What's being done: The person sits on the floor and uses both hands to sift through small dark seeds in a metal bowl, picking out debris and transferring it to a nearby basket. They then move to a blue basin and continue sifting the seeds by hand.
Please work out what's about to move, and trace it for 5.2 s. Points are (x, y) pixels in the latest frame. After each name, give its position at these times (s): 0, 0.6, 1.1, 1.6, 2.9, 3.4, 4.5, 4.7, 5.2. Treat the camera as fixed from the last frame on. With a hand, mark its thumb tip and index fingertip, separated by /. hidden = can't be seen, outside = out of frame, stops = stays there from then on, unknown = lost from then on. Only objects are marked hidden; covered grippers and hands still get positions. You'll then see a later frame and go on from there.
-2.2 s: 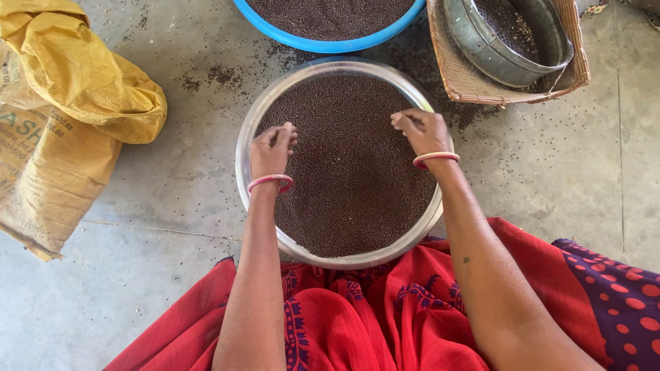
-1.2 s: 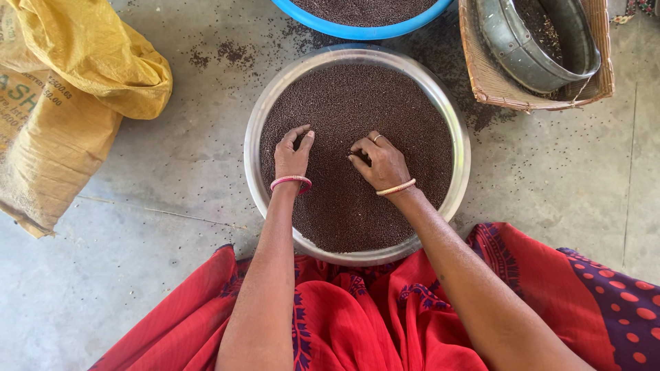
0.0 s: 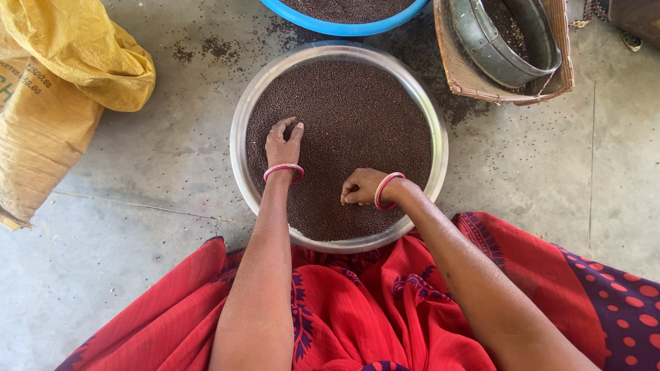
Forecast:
round metal bowl of seeds: (338, 147) (338, 147) (338, 147) (338, 147) (338, 147) (338, 147) (353, 153) stops
left hand: (301, 125)/(295, 119) (300, 126)/(294, 120) (303, 127)/(296, 121) (303, 125)/(298, 120) (401, 201)/(398, 176) (351, 167)/(339, 152) (353, 95)/(336, 70) (398, 126)/(389, 105) (376, 172)/(363, 147)
right hand: (346, 201)/(345, 202) (386, 142)/(388, 144) (492, 71)/(487, 69) (402, 120)/(406, 107) (417, 128)/(413, 119) (385, 147)/(391, 123) (425, 117)/(453, 90) (427, 117)/(454, 91) (441, 121)/(455, 118)

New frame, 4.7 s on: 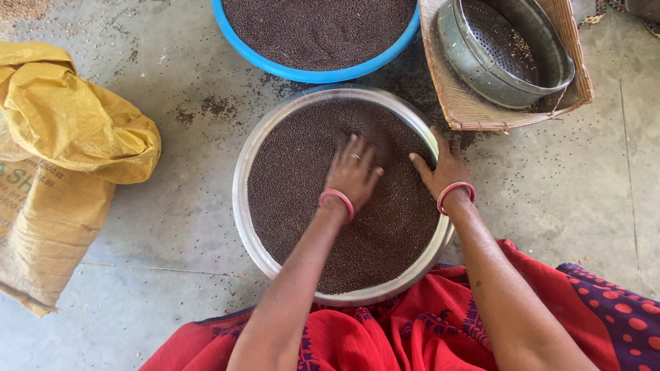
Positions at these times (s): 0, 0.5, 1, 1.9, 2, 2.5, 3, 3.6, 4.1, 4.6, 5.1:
round metal bowl of seeds: (344, 195) (344, 198) (299, 206) (245, 213) (248, 211) (248, 206) (247, 206) (203, 203) (160, 216) (164, 235) (164, 235)
blue plastic basin of seeds: (318, 23) (318, 23) (318, 23) (318, 23) (318, 23) (318, 23) (318, 23) (315, 14) (335, 64) (372, 152) (383, 172)
woven winnowing basket: (503, 58) (503, 58) (503, 58) (497, 43) (503, 45) (538, 49) (524, 58) stops
round metal sieve: (505, 49) (505, 49) (505, 49) (500, 58) (508, 59) (536, 63) (520, 74) stops
left hand: (381, 169)/(371, 145) (361, 221)/(348, 193) (377, 221)/(360, 185) (360, 217)/(355, 181) (353, 220)/(357, 182) (347, 214)/(356, 182) (352, 216)/(356, 183) (308, 200)/(317, 171) (279, 189)/(258, 172) (280, 189)/(257, 180) (285, 205)/(276, 207)
right hand: (411, 155)/(436, 124) (428, 155)/(445, 147) (396, 161)/(395, 162) (461, 122)/(455, 111) (465, 123)/(460, 110) (481, 122)/(477, 111) (371, 120)/(365, 116) (347, 94)/(347, 90) (363, 167)/(366, 158) (417, 228)/(406, 223) (494, 167)/(497, 161)

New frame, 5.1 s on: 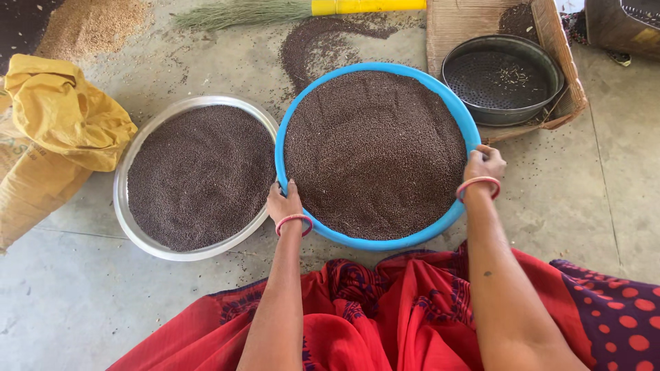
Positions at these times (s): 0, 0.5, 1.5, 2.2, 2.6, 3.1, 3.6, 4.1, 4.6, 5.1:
blue plastic basin of seeds: (377, 156) (363, 174) (359, 169) stops
left hand: (291, 181)/(283, 185) (275, 201)/(258, 197) (338, 136)/(346, 133) outside outside (376, 145)/(358, 132) (349, 204)/(325, 173) (337, 191)/(326, 169) (347, 119)/(349, 102) (367, 51)/(366, 35)
right hand: (477, 154)/(480, 149) (449, 164)/(454, 152) (392, 132)/(379, 129) outside unknown

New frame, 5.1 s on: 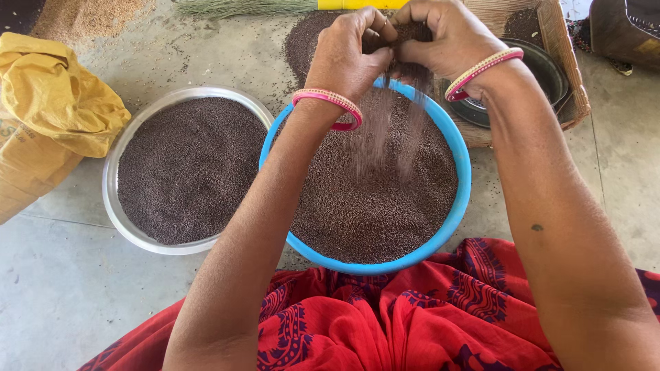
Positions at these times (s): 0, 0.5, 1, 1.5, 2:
left hand: (389, 52)/(388, 37) (401, 41)/(395, 32) (368, 170)/(349, 154) (340, 199)/(329, 191) (348, 167)/(347, 149)
right hand: (394, 56)/(384, 41) (400, 37)/(392, 28) (393, 160)/(400, 157) (396, 198)/(402, 198) (382, 160)/(372, 149)

